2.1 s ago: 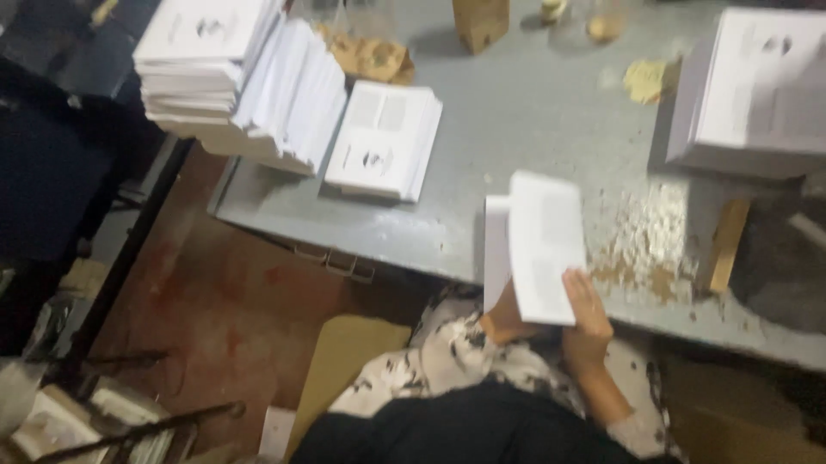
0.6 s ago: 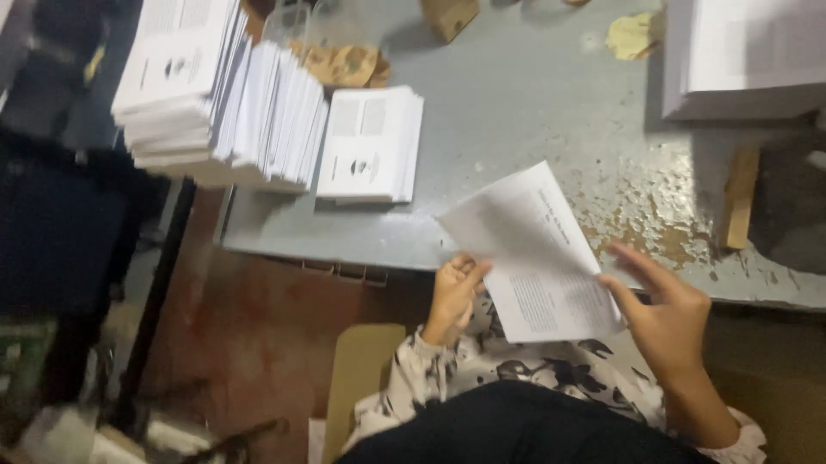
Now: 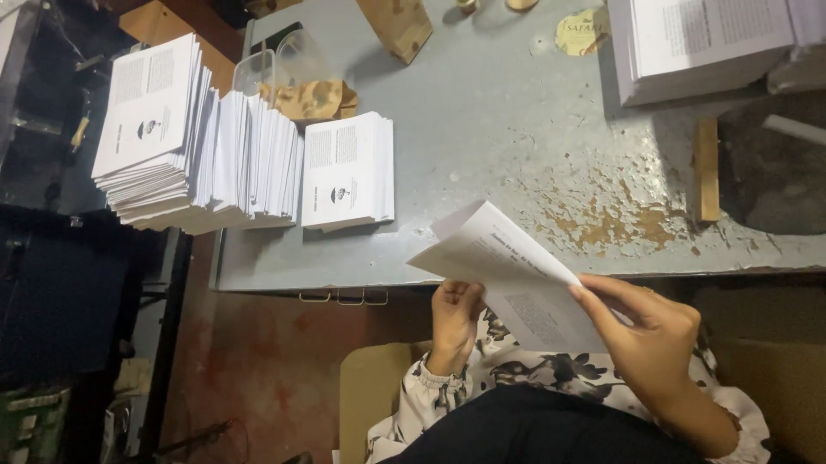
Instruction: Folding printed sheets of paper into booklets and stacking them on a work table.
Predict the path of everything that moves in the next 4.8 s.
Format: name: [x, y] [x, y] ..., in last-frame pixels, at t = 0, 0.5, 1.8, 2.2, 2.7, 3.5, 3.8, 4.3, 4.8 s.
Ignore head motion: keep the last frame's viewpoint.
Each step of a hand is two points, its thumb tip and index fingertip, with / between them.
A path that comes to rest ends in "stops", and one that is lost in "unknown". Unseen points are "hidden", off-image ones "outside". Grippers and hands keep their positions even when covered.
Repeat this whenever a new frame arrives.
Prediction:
white printed sheet: [514, 278] [510, 281] [502, 280] [513, 239] [516, 210] stops
left hand: [480, 285]/[469, 291] [477, 288]/[468, 293] [475, 285]/[470, 290] [471, 255]/[467, 255] [476, 214]/[476, 203] [479, 201]/[471, 191] [480, 200]/[471, 194] stops
right hand: [577, 290]/[583, 277] [579, 293]/[583, 283] [574, 299]/[574, 286] [576, 235]/[576, 224] [561, 209]/[565, 204] [557, 201]/[562, 201] stops

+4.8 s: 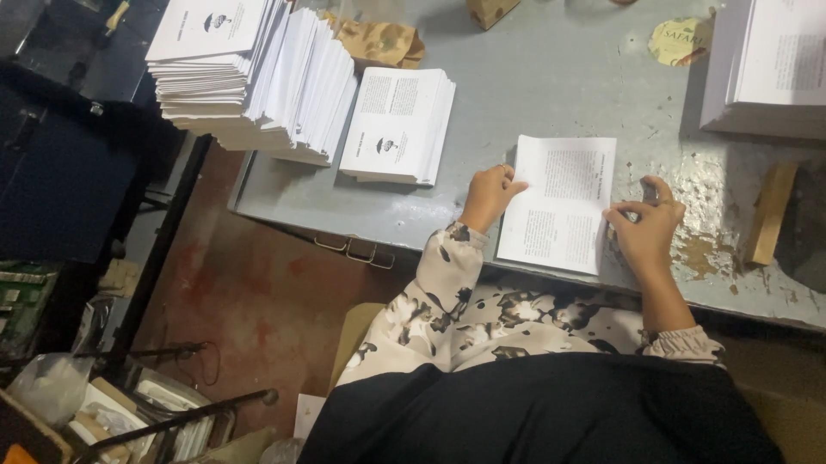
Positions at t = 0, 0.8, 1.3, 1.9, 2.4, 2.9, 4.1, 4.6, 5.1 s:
wooden folding stick: [770, 214] [770, 214] [770, 214] [770, 214] [770, 214] [770, 214] [770, 214] [779, 202] [669, 218]
left hand: [527, 186]/[515, 186] [523, 183]/[515, 180] [524, 186]/[511, 178] [518, 187]/[514, 168] [554, 205]/[538, 201] [564, 221]/[589, 196] [581, 240]/[593, 216] [572, 241]/[592, 214] [574, 242]/[596, 217]
right hand: [604, 210]/[609, 211] [605, 208]/[610, 211] [606, 211]/[609, 213] [601, 217]/[611, 213] [605, 215]/[613, 212] [607, 214]/[614, 210] [608, 209]/[611, 208] [724, 197]/[754, 194] [652, 213]/[633, 204]

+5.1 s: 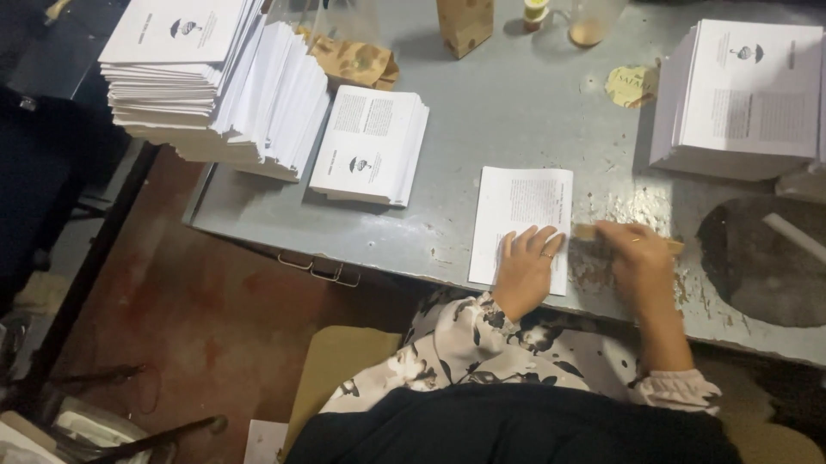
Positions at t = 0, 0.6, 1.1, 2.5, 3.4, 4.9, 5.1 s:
white printed sheet: [521, 228] [522, 228] [524, 227] [524, 223] [523, 220] [534, 181] [534, 181]
wooden folding stick: [627, 238] [617, 257] [614, 298] [612, 262] [612, 228] [625, 144] [625, 144]
left hand: [542, 259]/[563, 235] [544, 259]/[560, 232] [566, 262]/[561, 231] [564, 265]/[561, 228] [571, 260]/[552, 212] [576, 123]/[563, 106] [565, 119]/[555, 103]
right hand: [613, 233]/[596, 224] [587, 271]/[577, 248] [584, 327]/[570, 298] [574, 265]/[575, 250] [582, 239]/[575, 222] [578, 123]/[574, 108] [566, 131]/[568, 112]

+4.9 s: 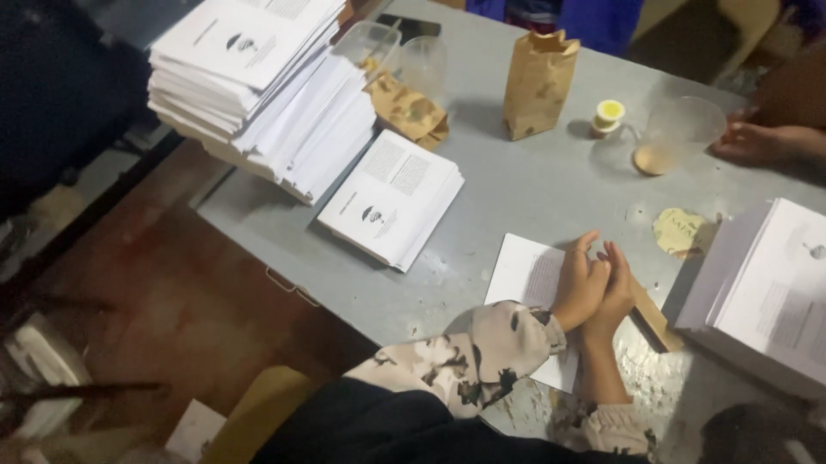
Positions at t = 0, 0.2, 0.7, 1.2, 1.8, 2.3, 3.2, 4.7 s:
wooden folding stick: [648, 309] [648, 309] [648, 309] [648, 309] [648, 309] [648, 309] [648, 309] [664, 382]
left hand: [602, 265]/[595, 240] [592, 255]/[588, 232] [590, 252]/[589, 231] [590, 252]/[592, 230] [592, 253]/[600, 233] [592, 254]/[602, 235] [596, 258]/[614, 245] [611, 287]/[635, 274]
right hand: [605, 264]/[605, 247] [590, 265]/[598, 247] [582, 267]/[598, 251] [579, 268]/[598, 250] [583, 269]/[596, 251] [585, 269]/[597, 251] [584, 270]/[597, 252] [621, 337]/[618, 317]

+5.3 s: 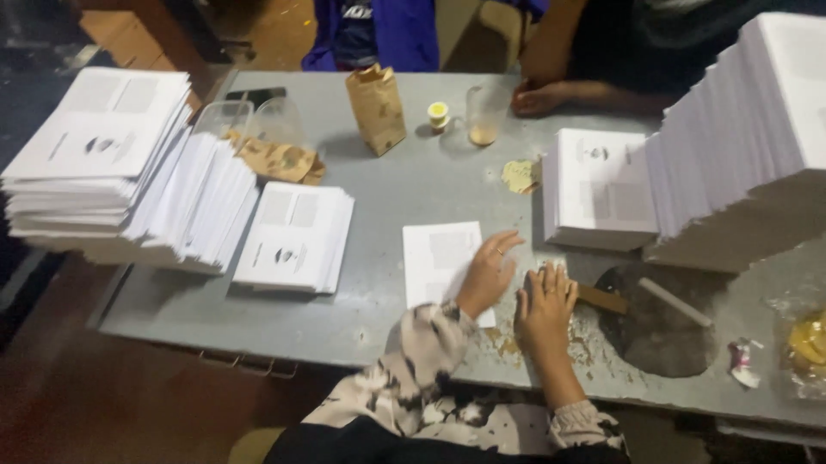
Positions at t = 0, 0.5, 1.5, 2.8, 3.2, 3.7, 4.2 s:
left hand: [508, 261]/[521, 239] [483, 332]/[460, 291] [448, 314]/[445, 316] [270, 263]/[220, 261] [272, 266]/[238, 259] [249, 267]/[231, 261] [264, 265]/[241, 259]
right hand: [516, 291]/[528, 274] [516, 289]/[528, 273] [519, 292]/[523, 275] [486, 308]/[479, 289] [449, 336]/[450, 309] stops

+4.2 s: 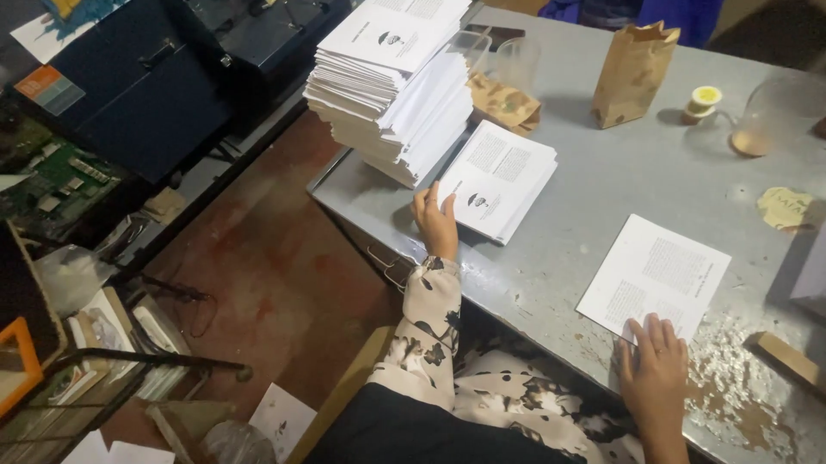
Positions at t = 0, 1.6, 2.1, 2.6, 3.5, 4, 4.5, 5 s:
white printed sheet with umbrella picture: [493, 178] [502, 182] [501, 185] [511, 215] [639, 345] [646, 310] [648, 323] [658, 320]
left hand: [454, 196]/[437, 183] [456, 201]/[448, 188] [458, 201]/[447, 187] [458, 200]/[455, 192] [512, 332]/[534, 331] [585, 331]/[595, 324] [601, 332]/[569, 265] [604, 361]/[577, 327]
right hand: [620, 346]/[631, 322] outside outside [784, 461]/outside [697, 457]/[716, 424] [711, 381]/[708, 342] [648, 372]/[668, 370] [647, 370]/[667, 368]

